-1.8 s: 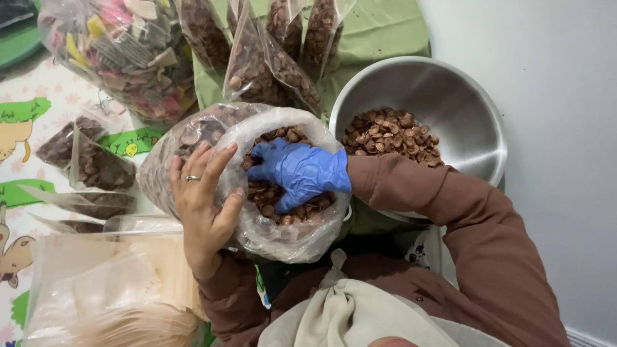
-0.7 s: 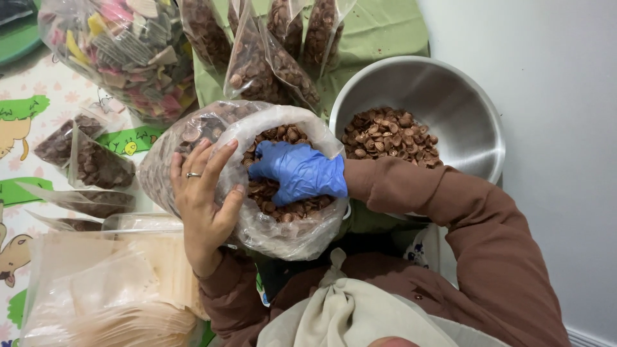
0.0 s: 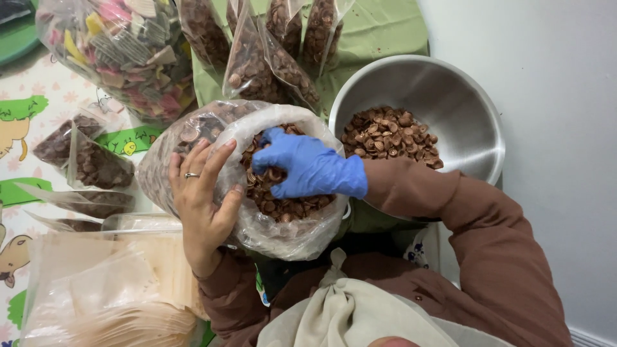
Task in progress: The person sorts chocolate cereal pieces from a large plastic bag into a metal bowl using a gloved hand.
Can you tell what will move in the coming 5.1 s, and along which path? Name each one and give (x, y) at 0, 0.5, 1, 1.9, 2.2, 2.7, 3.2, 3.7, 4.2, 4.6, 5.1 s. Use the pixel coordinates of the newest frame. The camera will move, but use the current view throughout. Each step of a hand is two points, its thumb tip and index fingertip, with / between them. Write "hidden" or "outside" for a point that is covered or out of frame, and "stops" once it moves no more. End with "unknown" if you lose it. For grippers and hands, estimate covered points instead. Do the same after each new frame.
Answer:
handful of chocolate cereal: (273, 173) (372, 138) hidden hidden hidden hidden hidden hidden hidden hidden hidden
handful of chocolate cereal: hidden hidden hidden hidden hidden hidden hidden hidden hidden (268, 191) (262, 176)
right hand: (273, 187)/(258, 173) (358, 151)/(354, 130) (373, 156)/(362, 134) (254, 214)/(232, 181) (269, 198)/(252, 177) (243, 196)/(243, 139) (255, 199)/(245, 175) (251, 214)/(244, 148) (268, 214)/(249, 180) (271, 207)/(255, 187) (262, 186)/(249, 173)

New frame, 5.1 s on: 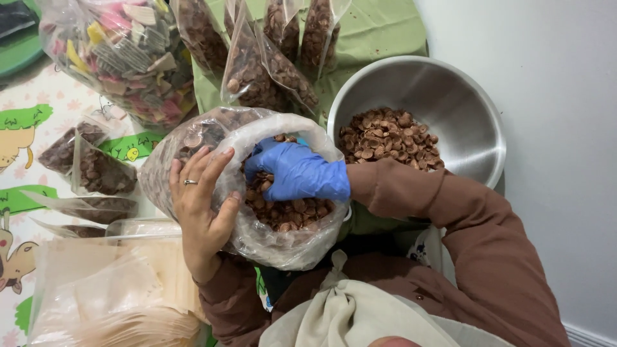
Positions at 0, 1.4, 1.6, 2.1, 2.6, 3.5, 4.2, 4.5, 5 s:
handful of chocolate cereal: hidden hidden hidden hidden hidden (276, 194) (285, 163) (374, 138) (373, 143)
right hand: (262, 190)/(249, 177) (285, 179)/(281, 174) (247, 217)/(238, 176) (275, 211)/(250, 189) (276, 234)/(248, 189) (281, 210)/(254, 180) (291, 187)/(266, 168) (370, 163)/(355, 140) (357, 150)/(353, 139)

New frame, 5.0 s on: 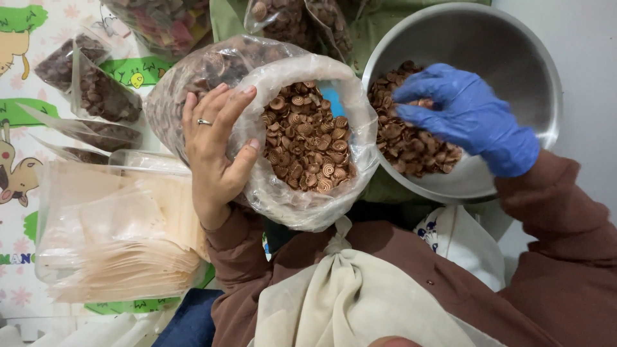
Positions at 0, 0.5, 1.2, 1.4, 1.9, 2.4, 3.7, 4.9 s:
handful of chocolate cereal: hidden hidden hidden (297, 152) (291, 143) (300, 121) hidden hidden
right hand: (398, 111)/(393, 98) (304, 190)/(289, 125) (310, 173)/(279, 131) (304, 168)/(276, 127) (299, 155)/(274, 125) (296, 154)/(275, 136) (336, 195)/(301, 145) (290, 182)/(256, 126)

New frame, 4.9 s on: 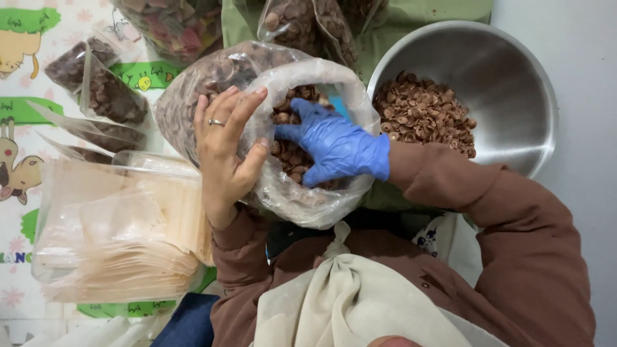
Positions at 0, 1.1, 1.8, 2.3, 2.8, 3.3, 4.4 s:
handful of chocolate cereal: hidden (299, 127) (454, 78) hidden hidden hidden hidden
right hand: (297, 185)/(266, 130) (293, 149)/(280, 129) (424, 105)/(425, 88) (409, 145)/(393, 112) (417, 100)/(405, 79) (261, 139)/(269, 130) (303, 155)/(285, 139)

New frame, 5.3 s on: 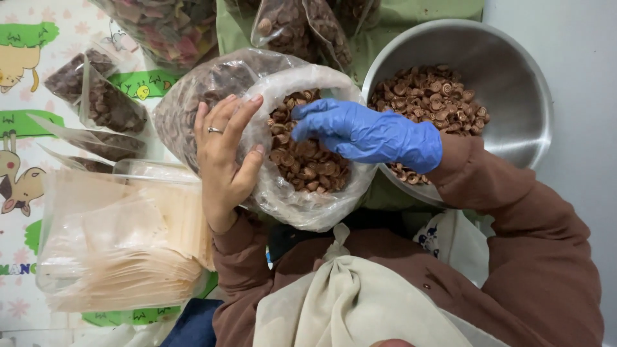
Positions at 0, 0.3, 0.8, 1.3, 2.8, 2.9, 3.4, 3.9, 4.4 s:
right hand: (322, 137)/(292, 139) (307, 130)/(304, 126) (281, 181)/(262, 127) (285, 176)/(259, 134) (273, 138)/(267, 117) (270, 143)/(266, 121) (265, 139)/(263, 113) (257, 136)/(252, 105) (283, 138)/(278, 125)

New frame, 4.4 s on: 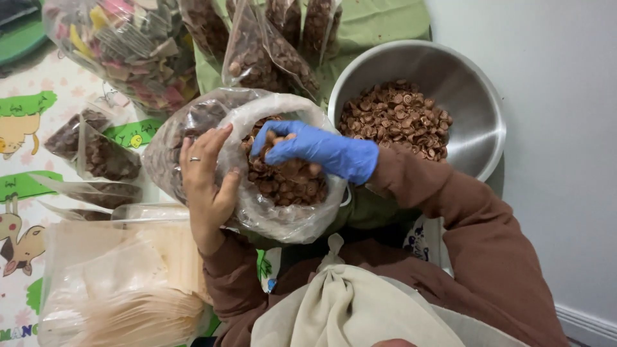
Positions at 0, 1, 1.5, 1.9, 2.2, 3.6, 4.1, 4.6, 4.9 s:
handful of chocolate cereal: hidden hidden hidden hidden hidden hidden (273, 169) (271, 163) (341, 124)
right hand: (257, 159)/(251, 149) (387, 123)/(372, 107) (257, 171)/(241, 147) (285, 174)/(270, 163) (270, 176)/(242, 143) (276, 197)/(251, 164) (283, 185)/(261, 167) (272, 173)/(260, 164) (330, 127)/(326, 120)

